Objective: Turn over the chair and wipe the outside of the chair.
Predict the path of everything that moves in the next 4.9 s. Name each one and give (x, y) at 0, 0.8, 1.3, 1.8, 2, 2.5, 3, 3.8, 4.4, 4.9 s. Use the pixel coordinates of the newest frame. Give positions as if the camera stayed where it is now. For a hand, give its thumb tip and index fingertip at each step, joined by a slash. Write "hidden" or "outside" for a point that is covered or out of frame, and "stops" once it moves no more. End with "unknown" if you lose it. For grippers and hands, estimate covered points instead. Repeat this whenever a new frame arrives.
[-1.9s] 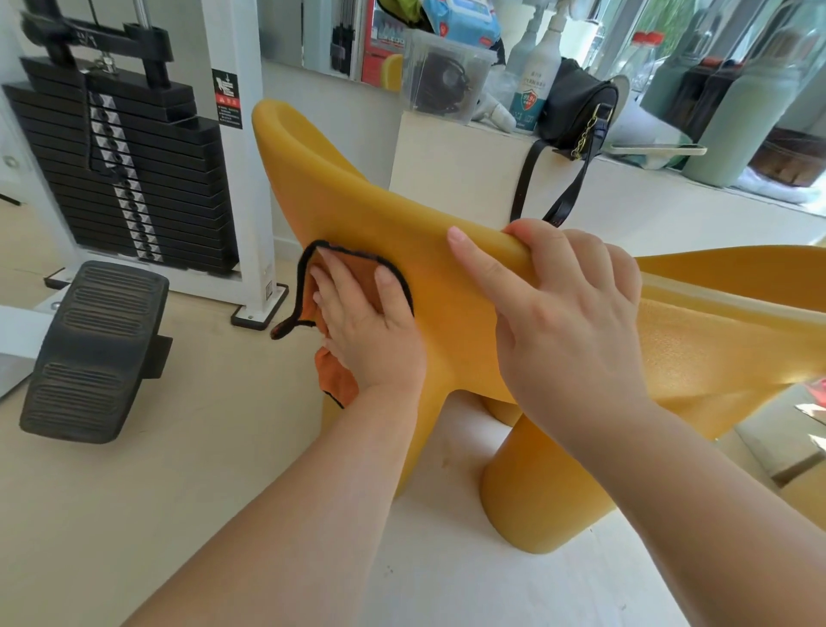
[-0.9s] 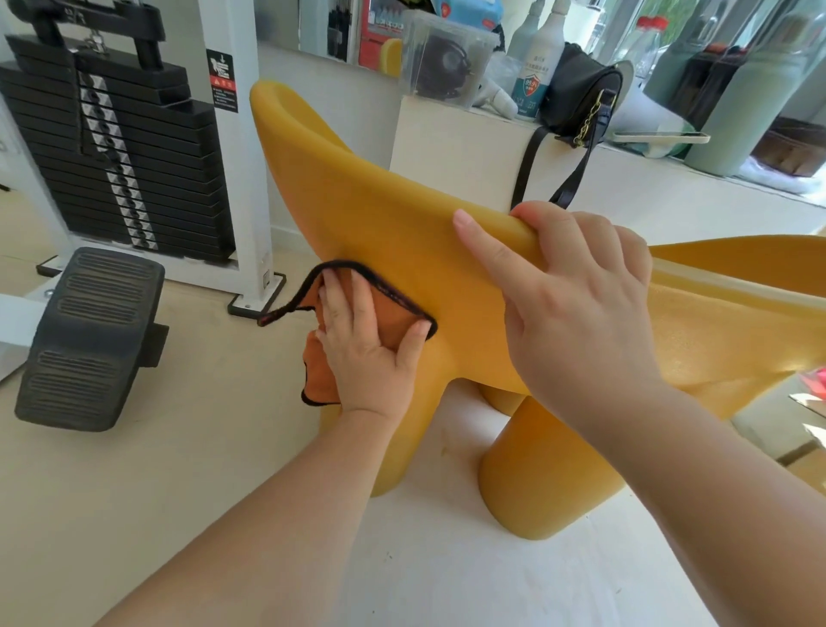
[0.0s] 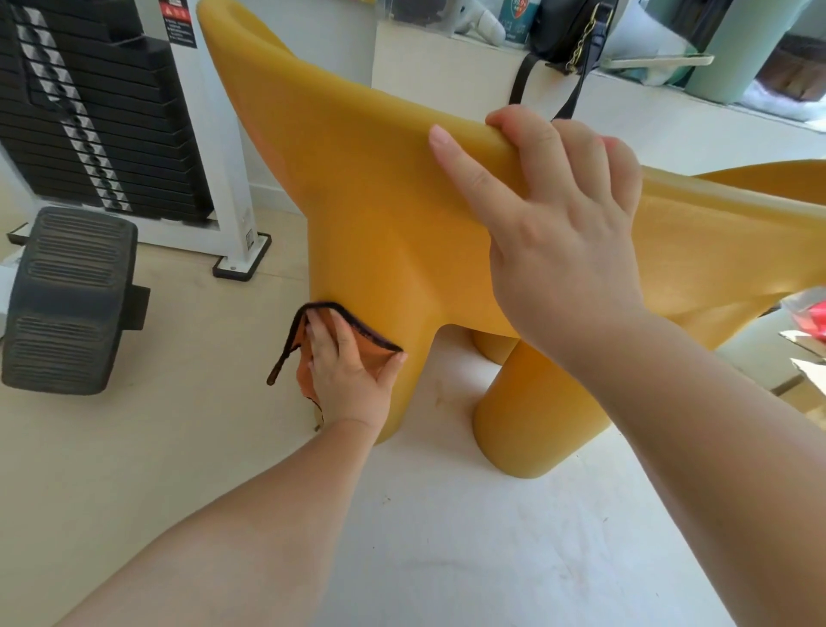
orange and dark gray rag: (338, 352) (342, 291) (371, 324) (432, 332) (475, 331) (491, 352) (457, 400) (483, 429) (544, 319) (535, 315)
left hand: (405, 350)/(337, 304) (418, 293)/(409, 245) (451, 322)/(416, 270) (494, 352)/(470, 287) (499, 368)/(485, 288) (478, 388)/(521, 321) (452, 366)/(493, 321) (472, 384)/(487, 355) (550, 248)/(613, 151) (503, 254)/(601, 152)
right hand: (531, 188)/(460, 120) (590, 263)/(602, 159) (624, 252)/(614, 148) (633, 371)/(625, 346) (499, 409)/(487, 375) (517, 338)/(478, 375) (473, 343)/(464, 340) (547, 386)/(516, 390) (541, 315)/(549, 313) (548, 313)/(542, 315)

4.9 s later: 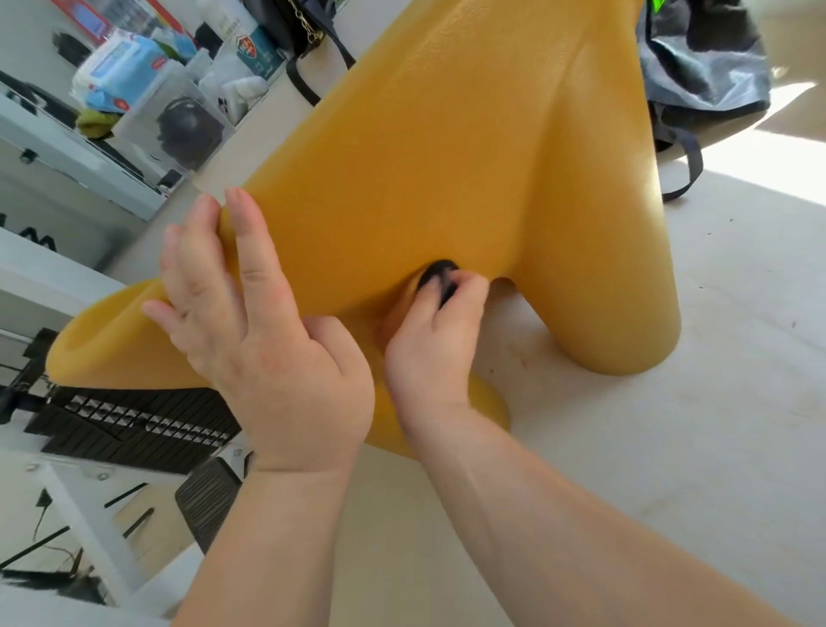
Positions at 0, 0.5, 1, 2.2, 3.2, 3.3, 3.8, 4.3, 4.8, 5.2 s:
orange and dark gray rag: (429, 291) (411, 295) (368, 357) (400, 330) (412, 338) (456, 328) (294, 403) (277, 491) (183, 469) (210, 425)
left hand: (298, 319)/(218, 200) (307, 307)/(213, 191) (249, 376)/(167, 292) (308, 423)/(237, 359) (329, 426)/(265, 365) (328, 423)/(266, 363) (243, 435)/(242, 407) (231, 471)/(244, 464) (163, 424)/(164, 411) (113, 392)/(161, 389)
right hand: (441, 275)/(432, 286) (416, 285)/(412, 295) (400, 327)/(385, 334) (392, 347)/(394, 330) (429, 299)/(431, 289) (488, 265)/(491, 255) (283, 405)/(276, 393) (226, 448)/(209, 457) (196, 482)/(195, 452) (133, 395)/(84, 361)

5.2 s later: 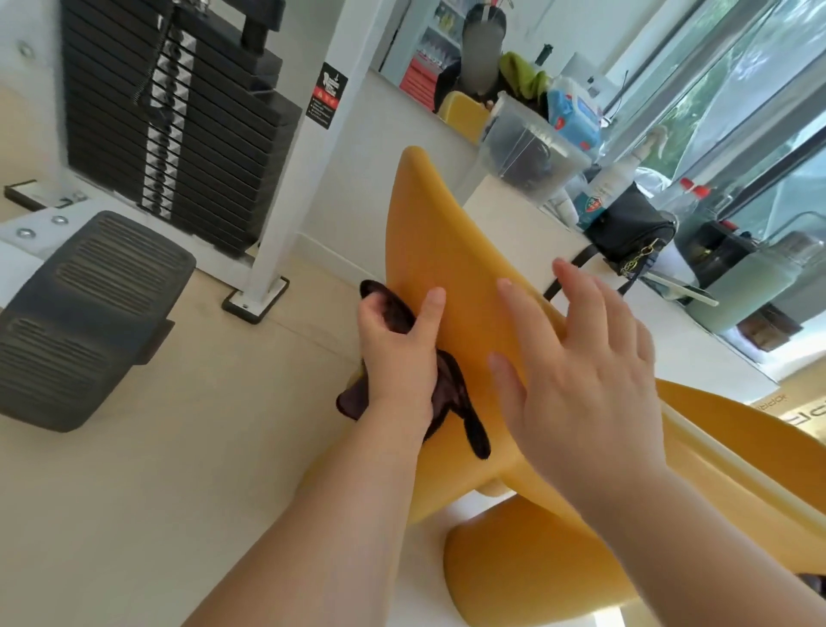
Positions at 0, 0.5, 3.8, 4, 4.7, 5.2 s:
orange and dark gray rag: (416, 375) (412, 348) (348, 305) (364, 293) (359, 314) (353, 265)
left hand: (441, 283)/(398, 283) (399, 357)/(405, 304) unknown
right hand: (499, 351)/(515, 292) (525, 330)/(519, 273) (376, 293)/(380, 278) (445, 239)/(454, 242) (458, 242)/(444, 196) (452, 242)/(437, 195)

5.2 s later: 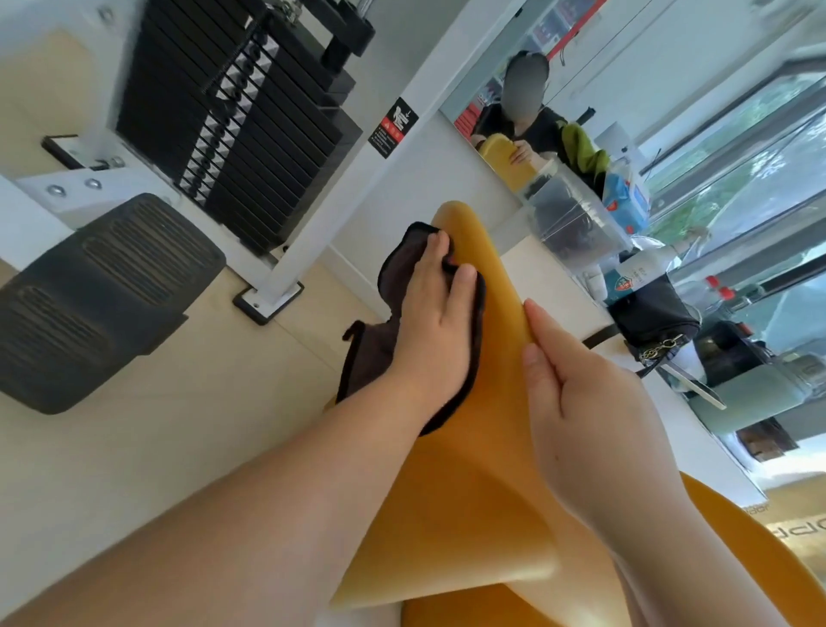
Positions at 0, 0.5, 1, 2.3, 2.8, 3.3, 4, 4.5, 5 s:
orange and dark gray rag: (403, 323) (436, 258) (413, 449) (419, 525) (455, 574) (414, 360) (433, 361) (408, 386) (460, 535)
left hand: (466, 259)/(441, 225) (454, 191)/(439, 207) (480, 427)/(431, 367) (488, 485)/(431, 433) (553, 538)/(470, 462) (449, 258)/(439, 269) (507, 300)/(466, 247) (451, 325)/(429, 294) (505, 506)/(466, 442)
right hand: (531, 348)/(515, 285) (534, 345)/(522, 290) (546, 349)/(530, 298) (631, 485)/(612, 499) (627, 485)/(611, 494) (625, 478)/(602, 479) (648, 500)/(601, 482) (625, 462)/(605, 478) outside

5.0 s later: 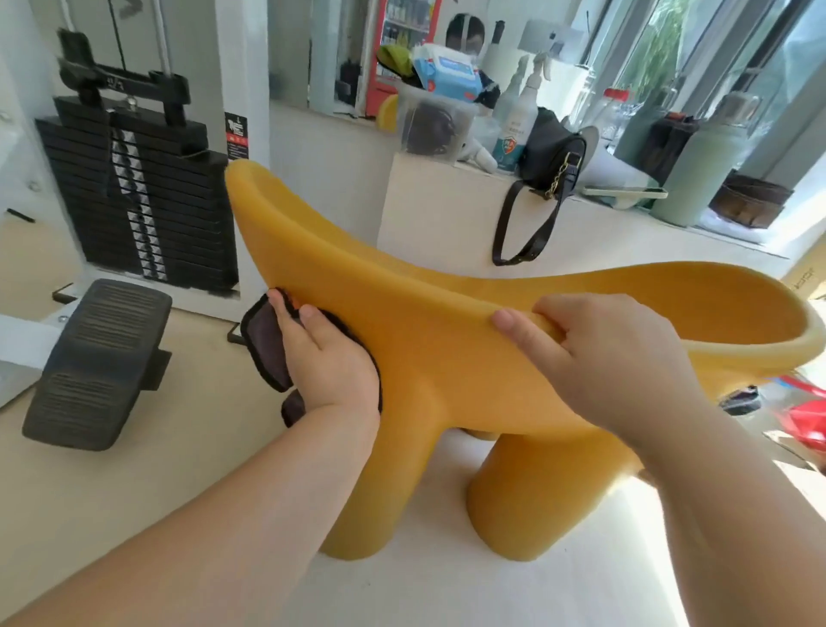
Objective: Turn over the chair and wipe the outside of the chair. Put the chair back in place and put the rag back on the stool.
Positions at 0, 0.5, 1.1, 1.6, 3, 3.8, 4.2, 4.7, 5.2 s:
orange and dark gray rag: (287, 349) (398, 420) (498, 374) (575, 488) (708, 378) (453, 287) (453, 296) (397, 231) (433, 197)
left hand: (294, 310)/(264, 288) (351, 342)/(348, 332) (482, 208)/(449, 316) (505, 347)/(519, 409) (737, 381)/(754, 354) (505, 271)/(472, 248) (509, 266)/(471, 246) (442, 208)/(404, 199) (468, 172)/(433, 164)
right hand: (498, 308)/(557, 354) (507, 308)/(558, 350) (668, 326)/(684, 386) (672, 379)/(691, 397) outside (639, 349)/(677, 319) (630, 321)/(640, 319) (529, 236)/(540, 241) (537, 190)/(542, 193)

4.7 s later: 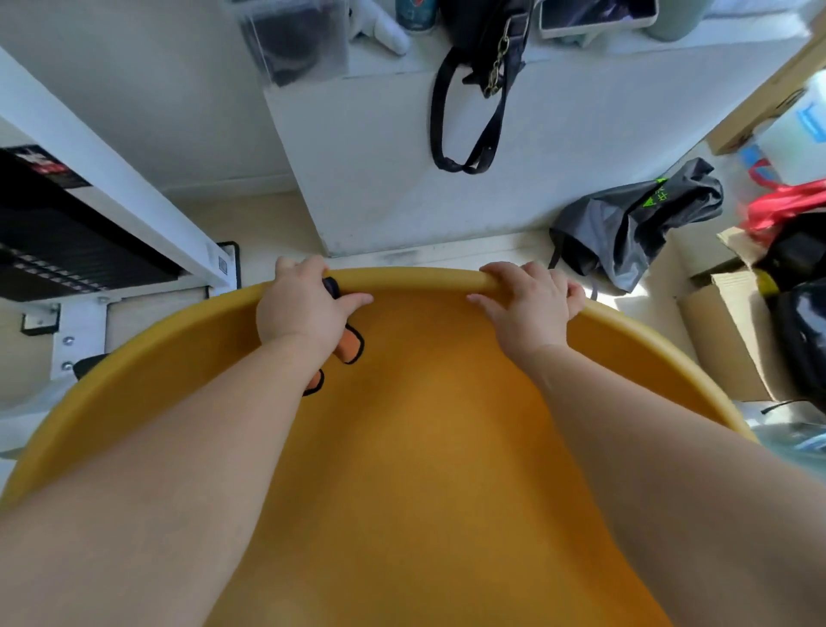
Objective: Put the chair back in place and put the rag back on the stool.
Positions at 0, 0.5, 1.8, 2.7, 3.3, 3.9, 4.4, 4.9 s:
orange and dark gray rag: (338, 343) (352, 226) (618, 260) outside outside outside outside outside
left hand: (372, 289)/(325, 272) (380, 160)/(330, 148) (600, 219)/(639, 200) (744, 468)/(791, 461) outside outside outside outside
right hand: (472, 286)/(485, 268) (474, 149)/(481, 132) (621, 231)/(595, 226) outside outside outside outside outside

